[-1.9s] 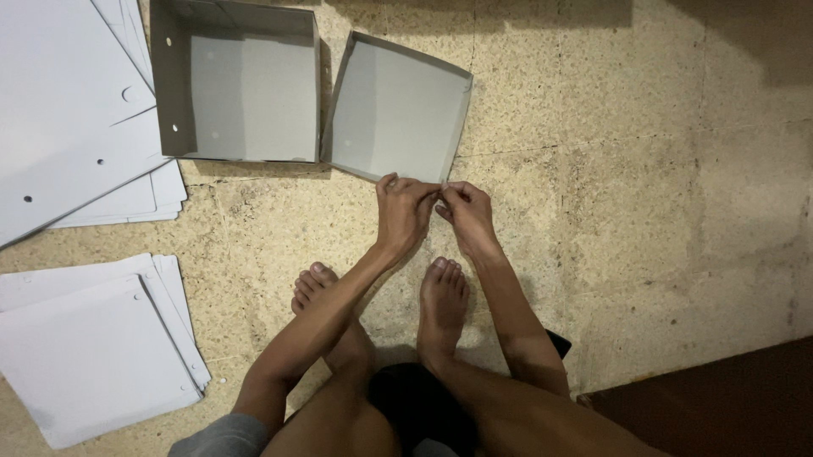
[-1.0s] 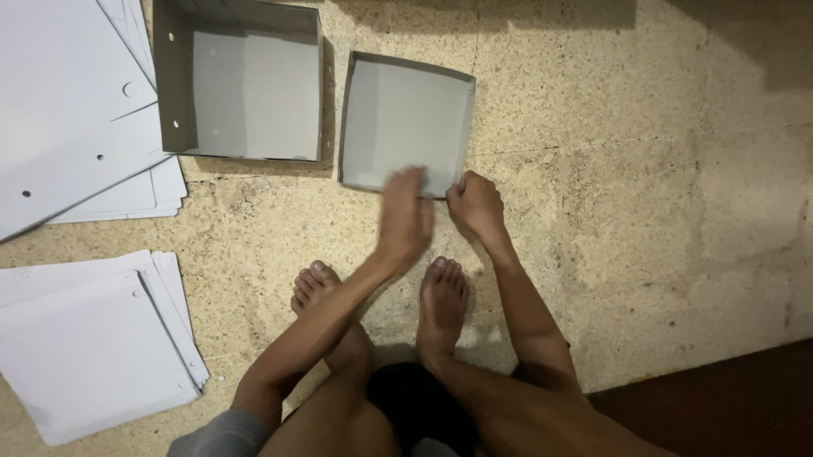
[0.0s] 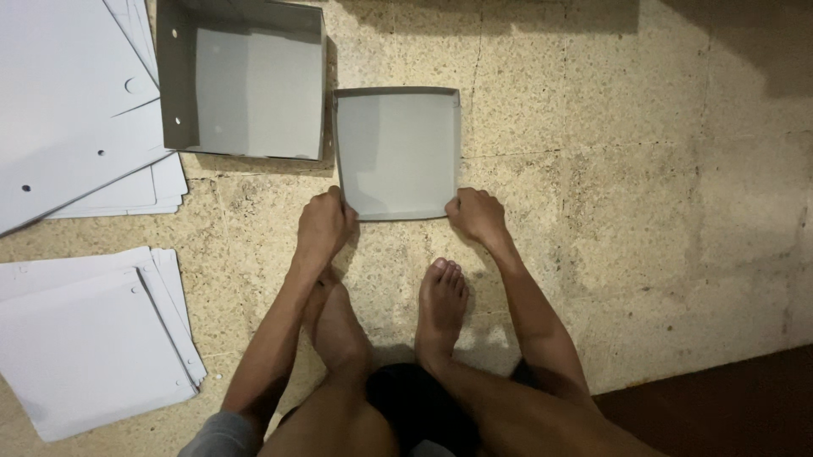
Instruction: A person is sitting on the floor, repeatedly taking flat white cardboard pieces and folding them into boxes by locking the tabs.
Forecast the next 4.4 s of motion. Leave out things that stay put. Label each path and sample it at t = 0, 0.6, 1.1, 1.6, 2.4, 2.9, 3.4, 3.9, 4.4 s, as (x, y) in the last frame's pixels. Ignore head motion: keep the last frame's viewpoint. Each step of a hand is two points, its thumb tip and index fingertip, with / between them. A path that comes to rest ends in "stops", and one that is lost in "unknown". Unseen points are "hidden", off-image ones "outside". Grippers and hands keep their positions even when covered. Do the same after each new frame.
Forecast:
shallow white cardboard box lid: (398, 154) (401, 152) (397, 154) (397, 154) (404, 147) (413, 161) (415, 152) stops
left hand: (344, 207)/(340, 209) (347, 209)/(340, 211) (344, 211)/(339, 220) (355, 222)/(340, 197) (350, 208)/(344, 190) (370, 218)/(356, 191) (368, 219)/(361, 197) (369, 215)/(369, 200) (369, 214)/(368, 199)
right hand: (454, 208)/(457, 216) (451, 206)/(458, 216) (449, 207)/(456, 217) (451, 218)/(451, 199) (450, 216)/(452, 201) (482, 209)/(489, 186) (469, 211)/(467, 203) (467, 206)/(464, 199) (468, 206)/(463, 196)

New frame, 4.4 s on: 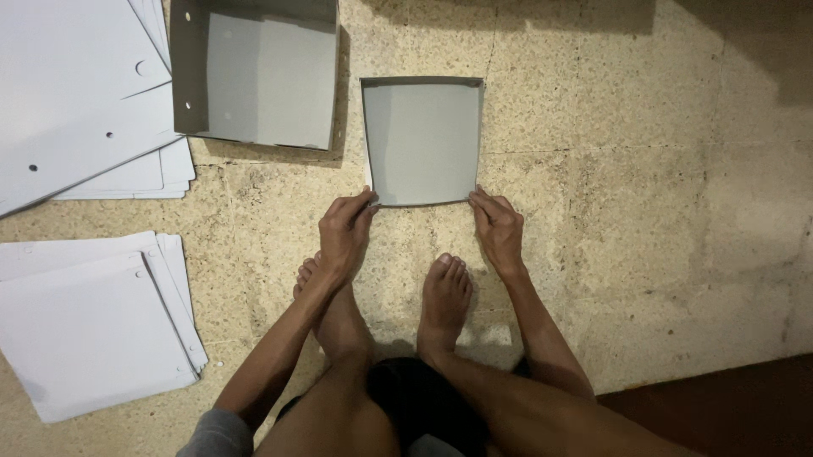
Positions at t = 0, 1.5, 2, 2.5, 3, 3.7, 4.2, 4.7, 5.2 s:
shallow white cardboard box lid: (423, 141) (419, 135) (418, 131) (419, 131) (450, 130) (504, 196) (510, 167) (521, 187) (441, 147)
deep cardboard box base with holes: (257, 70) (257, 70) (257, 70) (257, 70) (257, 70) (257, 70) (257, 70) (317, 120) (321, 127)
left hand: (374, 206)/(375, 192) (376, 202)/(357, 173) (372, 197)/(364, 177) (379, 199)/(359, 174) (391, 179)/(374, 159) (466, 229)/(486, 214) (362, 168)/(364, 148) (366, 197)/(384, 186) (348, 168)/(356, 154)
right hand: (474, 202)/(470, 192) (466, 204)/(479, 179) (465, 194)/(471, 182) (464, 196)/(480, 177) (494, 182)/(494, 170) (498, 155)/(459, 144) (543, 162)/(503, 151) (553, 177)/(518, 166) (497, 96)/(480, 103)

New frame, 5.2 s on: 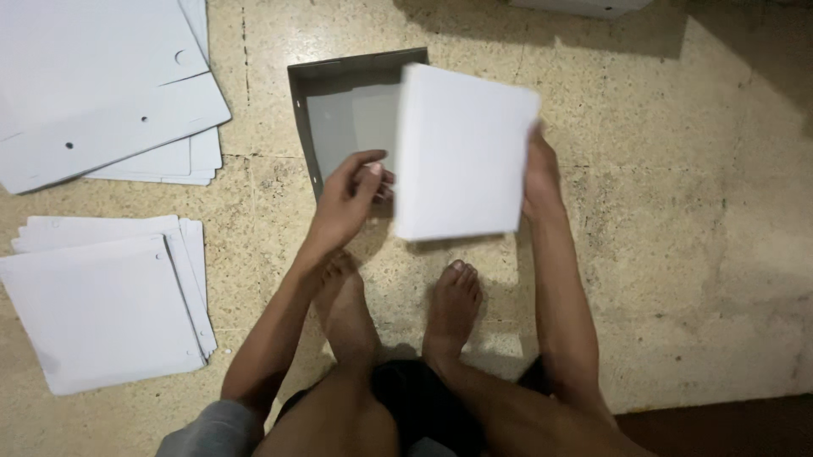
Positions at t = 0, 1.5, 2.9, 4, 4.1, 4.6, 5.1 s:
shallow white cardboard box lid: (465, 155) (369, 128) (375, 134) (376, 129) (377, 128) (389, 155) (390, 152)
left hand: (375, 168)/(383, 156) (323, 196)/(313, 194) (333, 200)/(320, 196) (314, 123)/(293, 115) (302, 83)/(287, 62) (334, 71)/(341, 86) (336, 159)/(310, 136)
right hand: (526, 109)/(507, 115) (445, 154)/(443, 154) (448, 179)/(447, 182) (441, 142)/(445, 145) (450, 97)/(446, 89) (433, 72)/(431, 91) (456, 152)/(464, 138)

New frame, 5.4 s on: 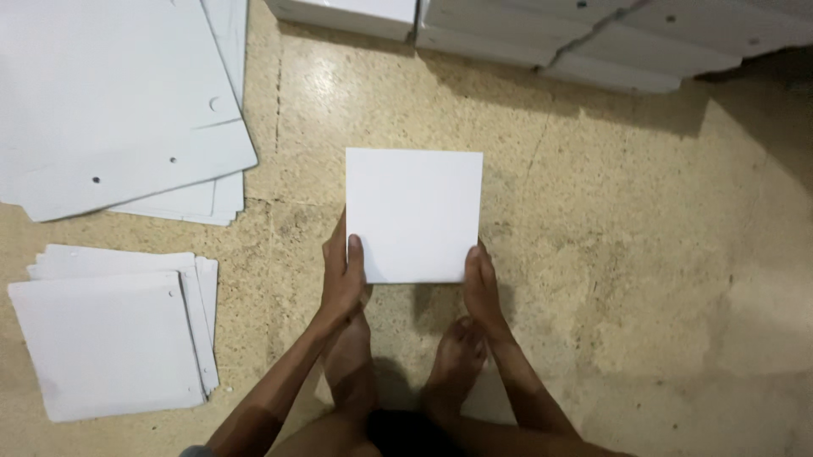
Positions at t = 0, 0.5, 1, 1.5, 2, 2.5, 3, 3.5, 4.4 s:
shallow white cardboard box lid: (414, 215) (312, 50) outside outside outside stops
cardboard box blank with holes: (117, 95) (117, 95) (117, 95) (117, 95) (117, 95) (117, 93) (112, 86) (102, 78) outside
left hand: (355, 223)/(348, 194) (225, 93)/(193, 47) outside outside outside (225, 46)/(147, 14) (213, 47)/(190, 43) (195, 41)/(181, 37) outside
right hand: (476, 248)/(469, 226) (397, 112)/(412, 78) outside outside (398, 9)/(410, 20) (424, 189)/(437, 174) (432, 201)/(443, 180) (437, 207)/(444, 184) (449, 216)/(454, 190)

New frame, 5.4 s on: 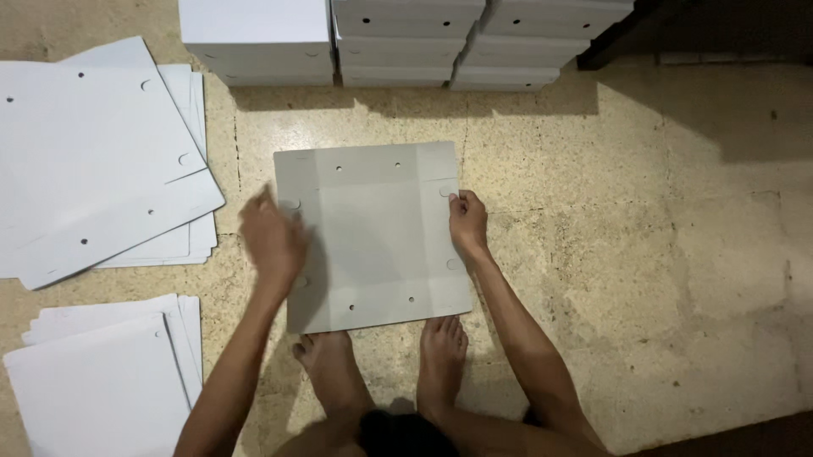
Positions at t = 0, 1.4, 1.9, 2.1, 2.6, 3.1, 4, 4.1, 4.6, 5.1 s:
cardboard box blank with holes: (372, 236) (370, 243) (363, 243) (363, 242) (363, 239) (360, 241) (355, 238) (355, 238) (354, 223) (345, 244)
left hand: (297, 210)/(269, 193) (422, 198)/(416, 191) (412, 198)/(414, 193) (421, 200)/(424, 198) (420, 204)/(423, 198) (422, 209)/(425, 202) (431, 214)/(430, 190) (435, 225)/(428, 189) (440, 228)/(444, 224) (398, 310)/(403, 309)
right hand: (454, 199)/(452, 198) (451, 197)/(445, 202) (439, 195)/(436, 203) (437, 194)/(436, 202) (430, 197)/(435, 204) (430, 201)/(434, 208) (431, 197)/(425, 203) (428, 198)/(423, 203) (458, 188)/(457, 190) (434, 191)/(446, 172)

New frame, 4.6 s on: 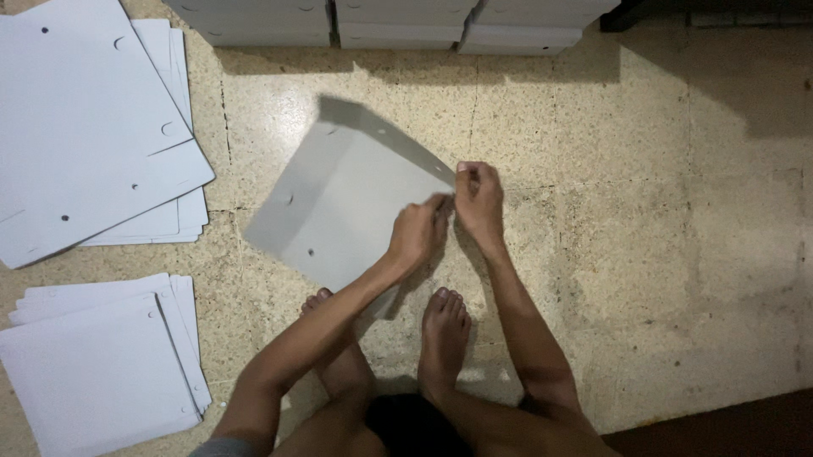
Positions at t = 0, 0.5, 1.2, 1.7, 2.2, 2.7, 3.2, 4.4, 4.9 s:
cardboard box blank with holes: (353, 203) (342, 225) (380, 163) (372, 163) (366, 162) (357, 156) (356, 155) (331, 180) (345, 187)
left hand: (445, 207)/(449, 202) (399, 292)/(405, 291) (325, 239)/(337, 227) (426, 242)/(415, 227) (419, 232)/(415, 232) (406, 227)/(402, 232) (409, 235)/(400, 239) (384, 208)/(381, 191) (379, 105)/(380, 112)
right hand: (465, 165)/(464, 166) (440, 168)/(453, 146) (441, 213)/(443, 208) (415, 218)/(424, 226) (435, 217)/(436, 215) (416, 217)/(413, 223) (408, 218)/(407, 227) (409, 235)/(411, 246) (407, 236)/(416, 256)

